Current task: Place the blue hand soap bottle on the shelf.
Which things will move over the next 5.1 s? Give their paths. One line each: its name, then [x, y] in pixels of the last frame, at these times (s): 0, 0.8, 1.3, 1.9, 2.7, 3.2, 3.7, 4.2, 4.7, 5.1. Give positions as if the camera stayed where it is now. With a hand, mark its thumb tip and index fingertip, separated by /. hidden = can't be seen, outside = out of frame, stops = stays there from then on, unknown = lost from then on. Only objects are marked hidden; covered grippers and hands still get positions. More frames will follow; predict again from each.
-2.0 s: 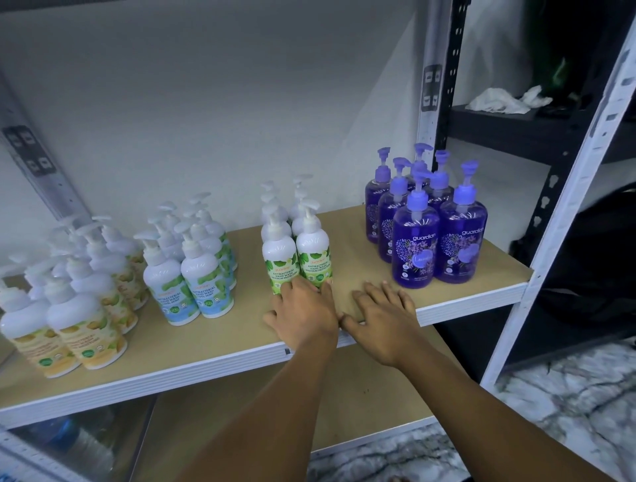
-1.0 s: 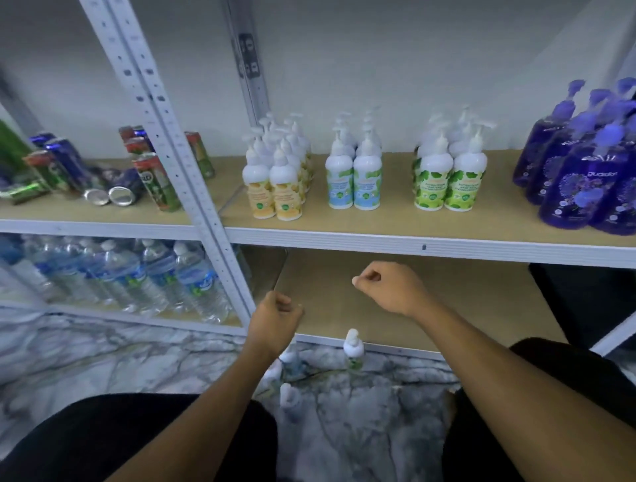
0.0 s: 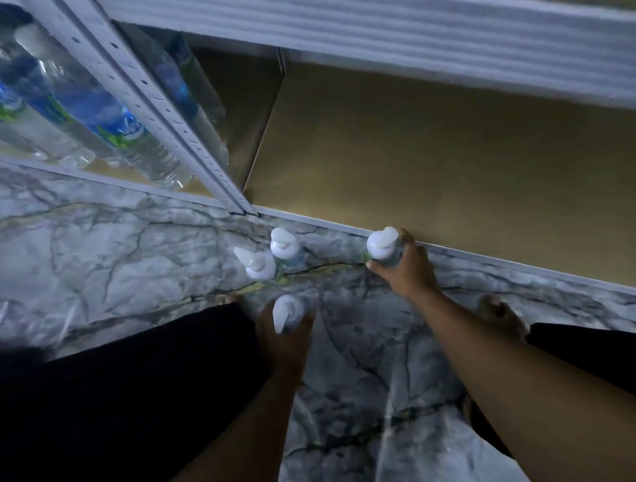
white pump soap bottle with blue label: [288, 313] [336, 224] hidden hidden hidden hidden hidden hidden hidden hidden
white pump soap bottle with green label: [383, 248] [447, 216] hidden hidden outside outside outside outside outside outside
left hand: [312, 316]/[294, 309] [384, 226]/[331, 192] unknown
right hand: [366, 265]/[397, 233] [425, 238]/[456, 193] unknown

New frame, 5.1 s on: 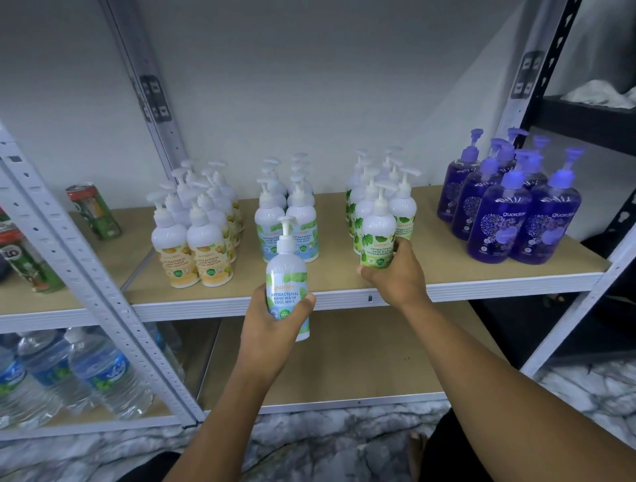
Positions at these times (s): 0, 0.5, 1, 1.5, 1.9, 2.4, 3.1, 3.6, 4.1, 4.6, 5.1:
white pump soap bottle with blue label: [287, 288] [247, 251] [254, 257] [258, 259] [262, 251] stops
white pump soap bottle with blue label: [231, 440] [231, 440] [231, 440] [231, 440] [231, 440] [231, 440] [231, 440] [231, 440] [234, 439] [262, 435] [296, 372]
white pump soap bottle with green label: [209, 467] [209, 467] [209, 467] [209, 467] [209, 467] [209, 467] [209, 467] [209, 467] [211, 467] [219, 472] [245, 376]
left hand: [312, 293]/[294, 289] [276, 261]/[250, 248] [285, 273]/[259, 253] [278, 286]/[250, 270] [279, 270]/[252, 263] [280, 268]/[252, 262] [241, 307]/[223, 295] [192, 454]/[164, 449] outside/[202, 466] [235, 477]/[217, 474] [249, 373]/[234, 363]
right hand: [357, 269]/[381, 249] [314, 274]/[323, 259] [305, 284]/[320, 268] [304, 284]/[320, 267] [303, 285]/[319, 267] [304, 285]/[319, 267] [261, 316]/[264, 316] [245, 435]/[250, 435] [239, 460]/[242, 416] [257, 452]/[266, 421] [289, 384]/[296, 344]

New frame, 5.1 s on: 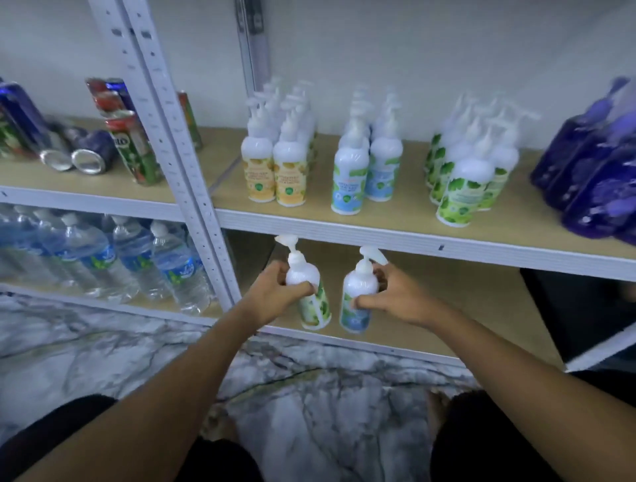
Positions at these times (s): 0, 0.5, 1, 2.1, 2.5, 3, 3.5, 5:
white pump soap bottle with blue label: [358, 297] [437, 229] [418, 254] [419, 251] [420, 250] [418, 233] [398, 178] [386, 180]
white pump soap bottle with green label: [308, 291] [345, 244] [350, 245] [342, 249] [350, 249] [338, 222] [325, 193] [347, 202]
left hand: [314, 288]/[300, 278] [352, 199]/[350, 204] [370, 250]/[342, 225] [377, 251]/[346, 238] [377, 257]/[356, 242] [370, 229]/[337, 201] [347, 205]/[324, 186] [367, 218]/[343, 195]
right hand: [350, 305]/[359, 274] [431, 206]/[427, 200] [401, 261]/[410, 230] [400, 255]/[408, 236] [401, 255]/[412, 233] [400, 239]/[419, 214] [379, 189]/[401, 164] [399, 205]/[416, 188]

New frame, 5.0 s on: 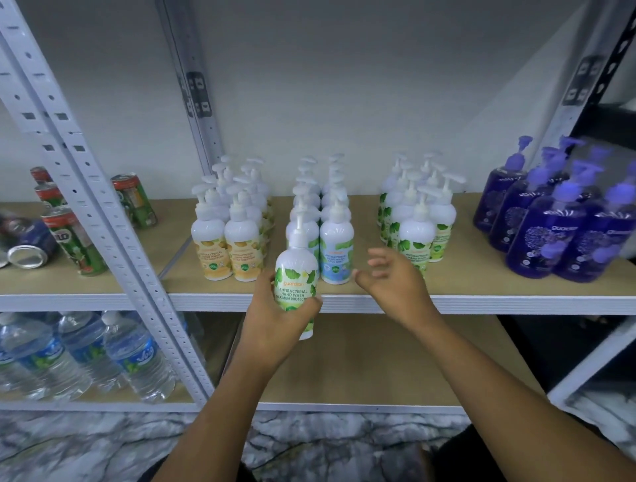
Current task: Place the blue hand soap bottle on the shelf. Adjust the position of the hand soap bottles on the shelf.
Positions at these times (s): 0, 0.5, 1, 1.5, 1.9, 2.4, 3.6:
white pump soap bottle with green label: [296, 285] [448, 282] [474, 253] [467, 255] [462, 247] [458, 244] [487, 251]
left hand: [320, 296]/[295, 274] [464, 302]/[444, 280] [496, 271]/[456, 253] [470, 287]/[435, 272] [463, 274]/[430, 273] [455, 272]/[428, 271] [365, 262]/[354, 261]
right hand: [353, 272]/[368, 251] [476, 282]/[478, 279] [484, 283]/[483, 268] [484, 285]/[485, 267] [484, 284]/[484, 267] [483, 285]/[483, 267] [420, 299]/[416, 304]

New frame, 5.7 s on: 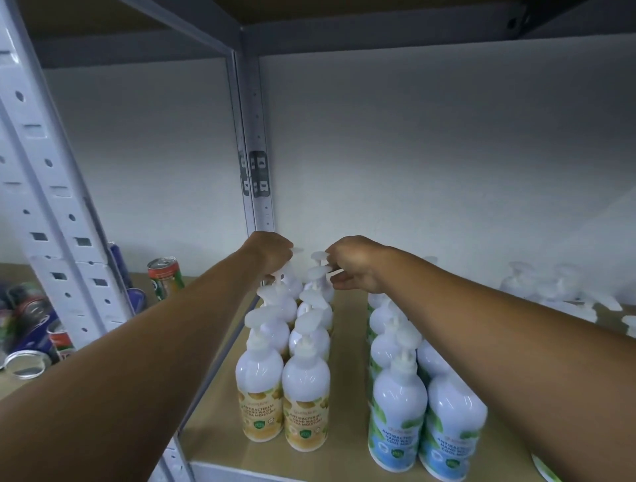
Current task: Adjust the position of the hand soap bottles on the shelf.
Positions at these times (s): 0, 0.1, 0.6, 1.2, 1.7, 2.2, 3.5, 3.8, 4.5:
left hand: [284, 253]/[291, 246] [281, 254]/[293, 247] [279, 256]/[297, 247] [290, 268]/[275, 270] [283, 270]/[284, 264] [269, 277]/[288, 265] [267, 299]/[278, 282] [274, 294]/[271, 288] [274, 279]/[262, 296]
right hand: [335, 264]/[320, 265] [337, 264]/[321, 264] [336, 258]/[327, 263] [317, 274]/[316, 279] [320, 283]/[315, 275] [318, 279]/[319, 283] [326, 309]/[310, 297] [333, 297]/[319, 301] [328, 284]/[323, 295]

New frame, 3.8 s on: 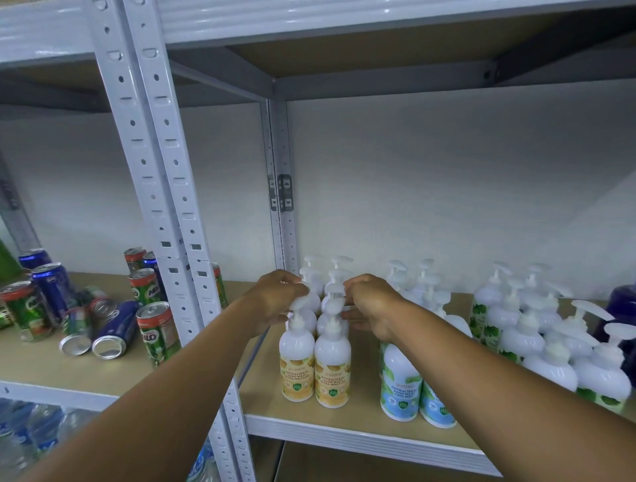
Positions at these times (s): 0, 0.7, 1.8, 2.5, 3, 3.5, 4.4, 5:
white pump soap bottle with blue label: [435, 406] [435, 406] [435, 406] [435, 406] [435, 406] [445, 383] stops
left hand: [306, 288]/[303, 284] [306, 276]/[297, 289] [294, 303]/[297, 292] [302, 296]/[289, 289] [414, 307]/[392, 295] [415, 317]/[407, 305] [408, 317]/[409, 303] [413, 300]/[404, 283]
right hand: [352, 289]/[341, 292] [348, 279]/[344, 288] [329, 312]/[346, 300] [349, 317]/[362, 289] [460, 316]/[468, 308] [458, 327]/[463, 317] [463, 319]/[454, 313] [449, 303]/[442, 290]

